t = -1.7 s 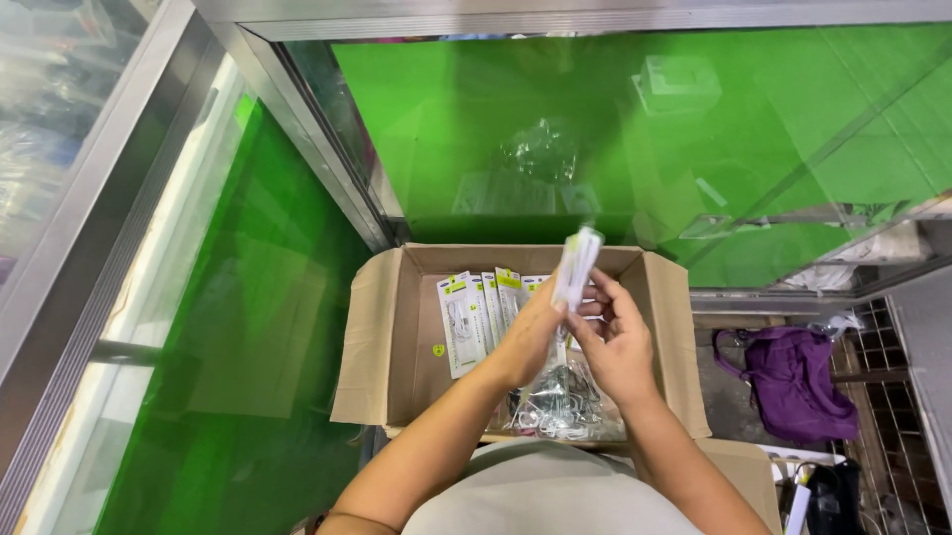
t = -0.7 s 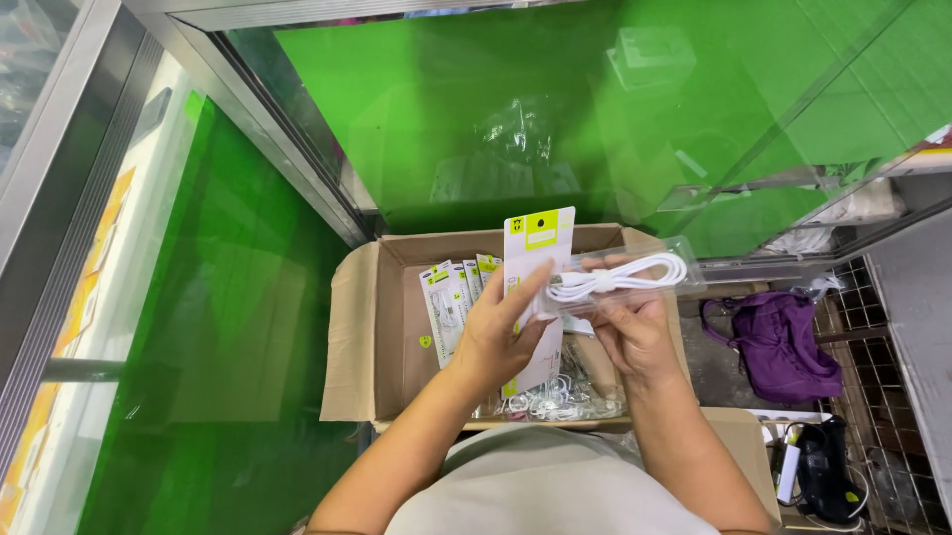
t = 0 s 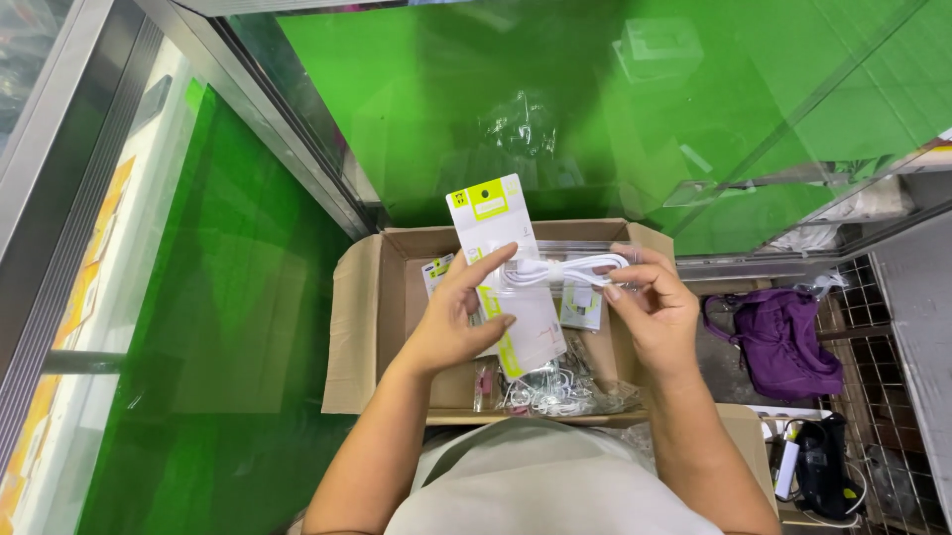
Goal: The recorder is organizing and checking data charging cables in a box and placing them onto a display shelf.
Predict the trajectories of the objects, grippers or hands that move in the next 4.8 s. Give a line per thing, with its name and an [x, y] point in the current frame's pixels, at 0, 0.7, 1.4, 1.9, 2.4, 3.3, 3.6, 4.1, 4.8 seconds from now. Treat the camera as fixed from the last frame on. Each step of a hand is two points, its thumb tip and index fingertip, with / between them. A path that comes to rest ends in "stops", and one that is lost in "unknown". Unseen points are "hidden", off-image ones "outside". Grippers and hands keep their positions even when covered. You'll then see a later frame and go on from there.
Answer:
white and lime Data Charging Cable backing card: [507, 278] [507, 290] [505, 289] [494, 287] [511, 268] [405, 205] [412, 203] [420, 207] [478, 241]
white cable in clear plastic blister: [568, 272] [558, 279] [545, 280] [588, 267] [607, 234] [545, 280] [541, 283] [535, 285] [514, 278]
left hand: [513, 314]/[515, 246] [512, 295]/[506, 246] [504, 282]/[497, 235] [496, 303]/[458, 208] [503, 287]/[495, 253] [392, 204]/[436, 169] [399, 201]/[448, 170] [410, 204]/[461, 176] [436, 237]/[517, 221]
right hand: [611, 288]/[615, 273] [596, 300]/[596, 296] [572, 326]/[577, 269] [594, 300]/[594, 273] [610, 277]/[601, 268] [566, 304]/[556, 292] [563, 309]/[553, 300] [559, 310]/[551, 300] [542, 302]/[541, 255]

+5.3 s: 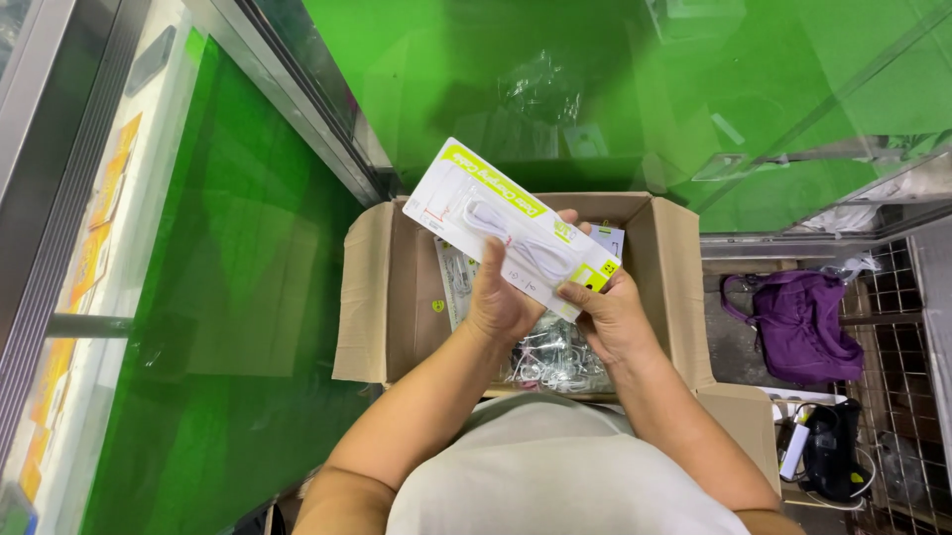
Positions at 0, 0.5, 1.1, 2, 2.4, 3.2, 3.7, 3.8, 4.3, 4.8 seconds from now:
white and lime Data Charging Cable backing card: [510, 229] [521, 228] [564, 246] [615, 247] [564, 269] [565, 272] [565, 274] [566, 273] [559, 273] [571, 244]
white cable in clear plastic blister: [518, 241] [520, 237] [549, 251] [615, 265] [570, 282] [569, 286] [567, 288] [568, 288] [564, 289] [574, 260]
small round lime price sticker: [439, 306] [439, 306] hidden hidden [473, 207] hidden hidden hidden [500, 214] [527, 163]
left hand: [483, 240]/[545, 202] [482, 227]/[469, 196] [483, 249]/[477, 218] [451, 297]/[455, 291] [469, 210]/[466, 202] [526, 198]/[523, 184] [533, 206]/[528, 193] [530, 205]/[526, 194] [521, 212]/[522, 191] [546, 271]/[501, 222]
right hand: [561, 287]/[566, 247] [569, 278]/[560, 250] [611, 257]/[616, 241] [621, 273]/[640, 226] [581, 293]/[593, 230] [577, 299]/[593, 229] [571, 302]/[587, 231] [571, 301]/[584, 232] [570, 300]/[580, 227] [577, 272]/[591, 208]

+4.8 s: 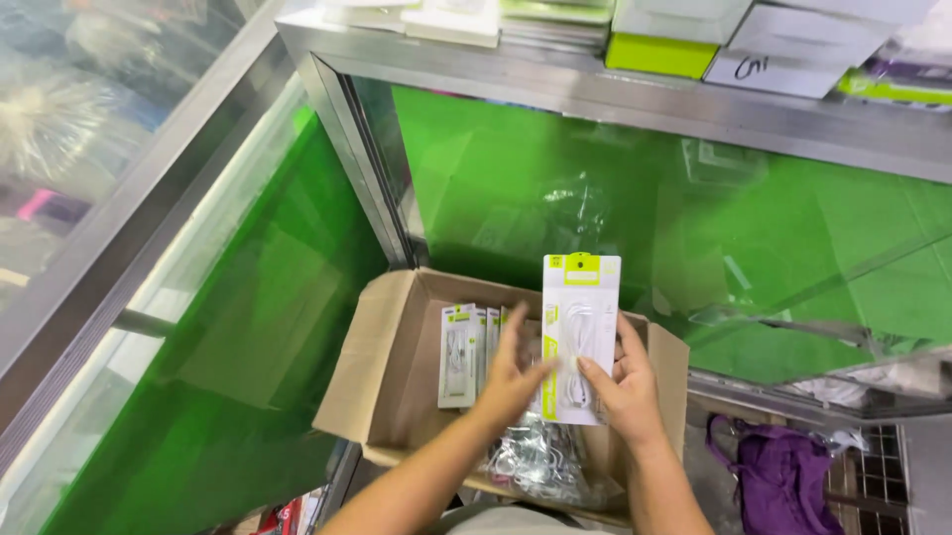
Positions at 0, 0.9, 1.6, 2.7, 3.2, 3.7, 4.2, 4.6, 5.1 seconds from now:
white and lime Data Charging Cable backing card: [579, 339] [541, 94] outside outside hidden hidden hidden hidden hidden
white cable in clear plastic blister: [579, 354] [557, 105] outside outside hidden hidden hidden hidden hidden
white and lime The New Trend backing card: [528, 358] [528, 358] [528, 358] [528, 358] [528, 358] [541, 368] [547, 368] [545, 369] [536, 367]
left hand: [551, 357]/[521, 303] [457, 89]/[459, 57] outside [475, 53]/[482, 20] [503, 442]/[519, 400] [492, 443]/[513, 397] [491, 437]/[510, 393] [492, 440]/[514, 399] [511, 432]/[517, 401]
right hand: [579, 365]/[603, 312] [592, 192]/[611, 135] [551, 19]/outside [567, 213]/[576, 184] [564, 416]/[577, 401] [549, 414]/[566, 402] [553, 415]/[565, 409] [544, 399]/[551, 402] [534, 399]/[545, 399]

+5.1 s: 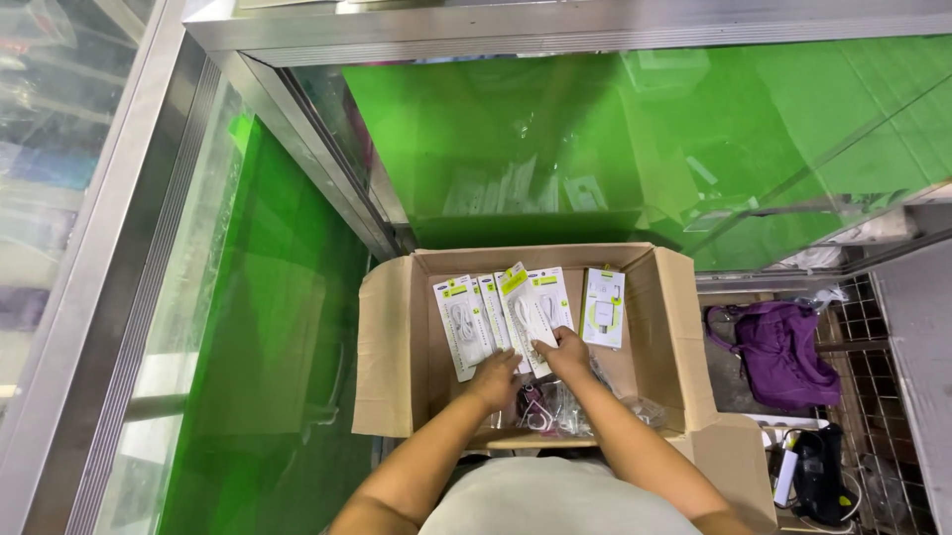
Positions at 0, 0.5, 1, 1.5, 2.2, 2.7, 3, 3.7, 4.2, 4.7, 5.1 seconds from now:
white and lime The New Trend backing card: [528, 320] [514, 317] [529, 356] [545, 360] [559, 373] [555, 367] [583, 341] [561, 332] [558, 327] [545, 332] [588, 338]
white USB cable in clear plastic blister: [531, 325] [518, 333] [536, 373] [553, 376] [566, 384] [563, 378] [591, 351] [567, 341] [563, 337] [550, 351] [599, 328]
small round lime price sticker: hidden [492, 249] [490, 293] [491, 302] [489, 309] [488, 312] [461, 332] [471, 364] [481, 392] stops
left hand: [520, 380]/[517, 349] [506, 287]/[513, 278] [497, 280]/[500, 264] [497, 260]/[498, 249] [501, 308]/[504, 278] [494, 299]/[496, 279] [467, 326]/[463, 317] [469, 364]/[470, 353] [498, 351]/[493, 341] [530, 292]/[565, 275] [540, 294]/[572, 296]
right hand: [534, 342]/[544, 340] [552, 340]/[549, 327] [566, 368]/[569, 309] [584, 365]/[582, 310] [596, 374]/[587, 326] [588, 372]/[580, 328] [623, 355]/[621, 315] [600, 350]/[601, 313] [592, 346]/[594, 308] [549, 370]/[562, 317] [563, 346]/[577, 301]

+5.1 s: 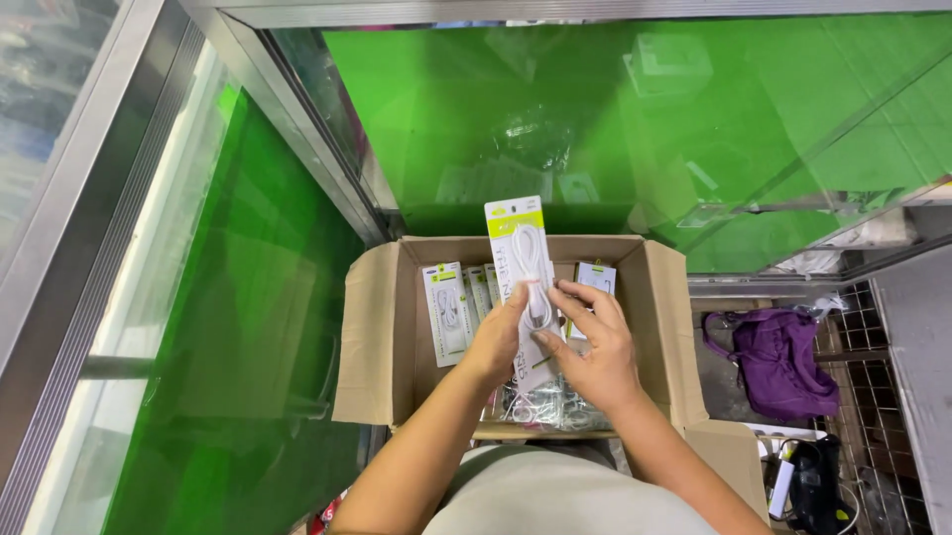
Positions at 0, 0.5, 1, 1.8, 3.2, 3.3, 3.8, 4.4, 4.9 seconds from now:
white and lime The New Trend backing card: [527, 290] [591, 291] [522, 290] [542, 297] [538, 349] [532, 355] [500, 338] [476, 381] [419, 248]
white USB cable in clear plastic blister: [533, 276] [634, 235] [599, 256] [553, 270] [543, 302] [543, 313] [573, 286] [567, 309] [535, 320]
left hand: [520, 285]/[552, 289] [582, 339]/[568, 280] [519, 311]/[500, 250] [547, 309]/[544, 283] [526, 315]/[541, 308] [528, 323]/[541, 318] [497, 304]/[513, 307] [493, 351]/[510, 326] [445, 272]/[456, 214]
right hand: [539, 333]/[553, 290] [614, 279]/[630, 245] [638, 273]/[602, 253] [552, 293]/[560, 280] [572, 329]/[544, 287] [568, 327]/[546, 289] [575, 311]/[576, 290] [580, 317]/[574, 319] [543, 327]/[534, 331]

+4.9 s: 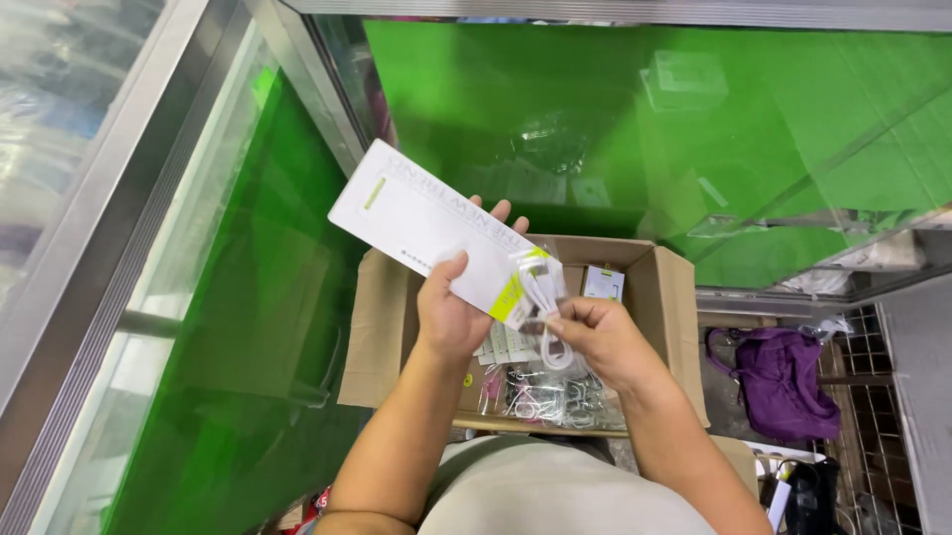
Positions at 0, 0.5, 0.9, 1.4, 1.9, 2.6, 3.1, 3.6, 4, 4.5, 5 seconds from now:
white and lime The New Trend backing card: [439, 230] [441, 220] [455, 226] [469, 234] [471, 243] [504, 258] [540, 274] [578, 244] [607, 282] [598, 289] [596, 291]
white USB cable in clear plastic blister: [546, 309] [538, 330] [542, 332] [533, 317] [518, 305] [502, 249] [531, 274] [570, 262] [603, 299] [594, 304] [592, 307]
left hand: [463, 255]/[476, 199] [453, 239]/[486, 198] [456, 233]/[503, 209] [474, 241]/[520, 223] [485, 254]/[513, 231] [515, 268]/[545, 247] [469, 256]/[461, 221] [539, 302]/[529, 281] [476, 376]/[473, 357] [479, 387]/[480, 378] [476, 374]/[479, 364]
right hand: [554, 316]/[544, 320] [548, 339]/[541, 332] [549, 339]/[544, 333] [543, 322]/[548, 270] [546, 341]/[549, 274] [541, 303]/[559, 283] [590, 296]/[603, 270] [570, 267]/[586, 239] [602, 302]/[620, 270] [594, 309]/[607, 280] [593, 315]/[612, 279]

